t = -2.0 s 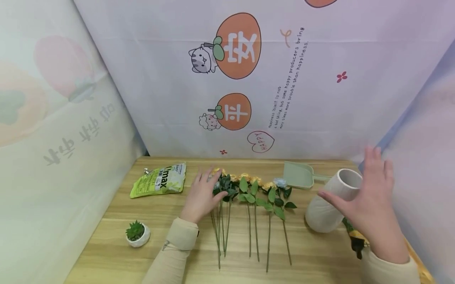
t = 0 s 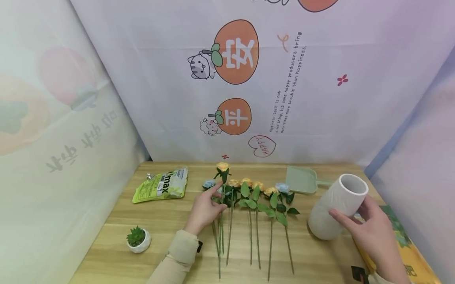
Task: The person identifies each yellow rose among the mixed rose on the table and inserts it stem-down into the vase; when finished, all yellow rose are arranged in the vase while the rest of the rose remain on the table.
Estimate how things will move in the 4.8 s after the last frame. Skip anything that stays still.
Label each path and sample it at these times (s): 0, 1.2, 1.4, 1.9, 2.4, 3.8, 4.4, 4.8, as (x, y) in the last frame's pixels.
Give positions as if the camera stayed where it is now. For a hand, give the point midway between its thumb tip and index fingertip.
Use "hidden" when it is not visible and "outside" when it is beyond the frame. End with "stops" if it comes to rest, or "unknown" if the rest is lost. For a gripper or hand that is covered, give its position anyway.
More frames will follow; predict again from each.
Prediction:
yellow rose: (223, 192) (281, 105) (312, 90) (360, 122) (351, 143) (351, 164) stops
left hand: (229, 193) (289, 114) (322, 103) (369, 127) (358, 161) (356, 186) (324, 180) (280, 184)

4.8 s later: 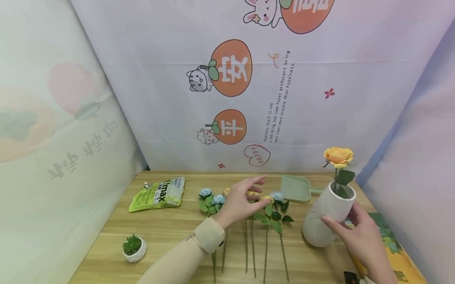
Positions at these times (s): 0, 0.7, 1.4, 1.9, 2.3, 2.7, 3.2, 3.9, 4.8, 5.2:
yellow rose: (227, 196) (227, 196) (227, 196) (231, 213) (230, 212) (229, 212) (231, 206) (247, 176) (319, 128) (324, 124)
left hand: (273, 189) (242, 208) (240, 218) (239, 226) (238, 228) (235, 228) (235, 222) (253, 189) (326, 146) (335, 138)

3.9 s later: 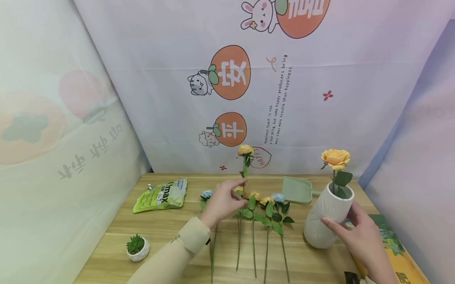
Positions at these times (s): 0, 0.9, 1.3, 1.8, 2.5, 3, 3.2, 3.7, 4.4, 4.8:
yellow rose: (244, 177) (311, 130) (317, 126) (325, 141) (326, 155) (330, 162) (330, 163) (330, 165) stops
left hand: (253, 190) (322, 147) (331, 139) (338, 160) (339, 180) (341, 183) (340, 186) (339, 190) (333, 193) (316, 193)

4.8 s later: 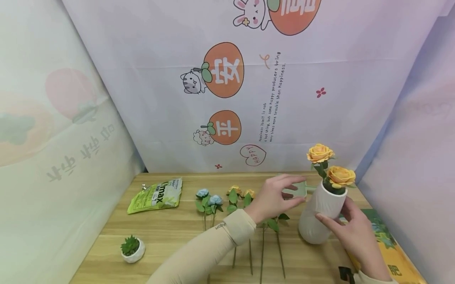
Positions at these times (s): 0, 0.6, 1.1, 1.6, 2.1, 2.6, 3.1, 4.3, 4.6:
yellow rose: (235, 205) (235, 205) (235, 205) (241, 212) (240, 211) (239, 209) (240, 196) (289, 140) (318, 138)
left hand: (311, 191) (273, 201) (249, 211) (248, 227) (245, 226) (242, 223) (244, 207) (293, 159) (319, 160)

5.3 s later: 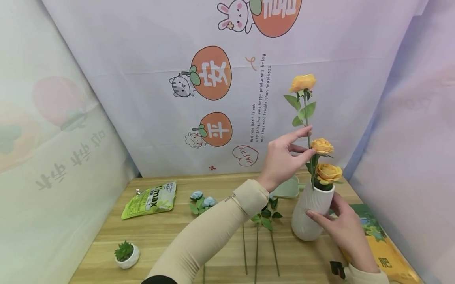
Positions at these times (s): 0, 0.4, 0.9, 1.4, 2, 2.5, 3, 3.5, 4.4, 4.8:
yellow rose: (306, 121) (302, 117) (305, 133) (297, 142) (298, 147) (304, 155) (303, 147) stops
left hand: (319, 140) (317, 136) (318, 152) (316, 157) (315, 159) (318, 175) (308, 174) (277, 171) (253, 212) (244, 221)

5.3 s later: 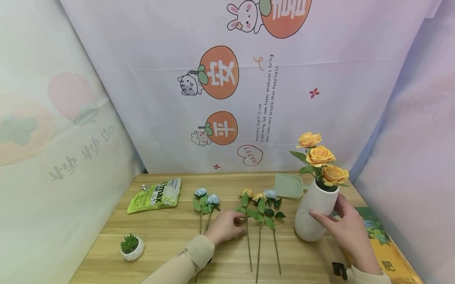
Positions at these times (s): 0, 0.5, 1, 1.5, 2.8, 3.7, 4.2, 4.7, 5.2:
yellow rose: (247, 213) (247, 213) (244, 212) (243, 213) (262, 162) (294, 126) (302, 124) (309, 142) (302, 151)
left hand: (251, 225) (257, 225) (255, 226) (253, 227) (272, 174) (309, 140) (317, 139) (322, 158) (318, 173)

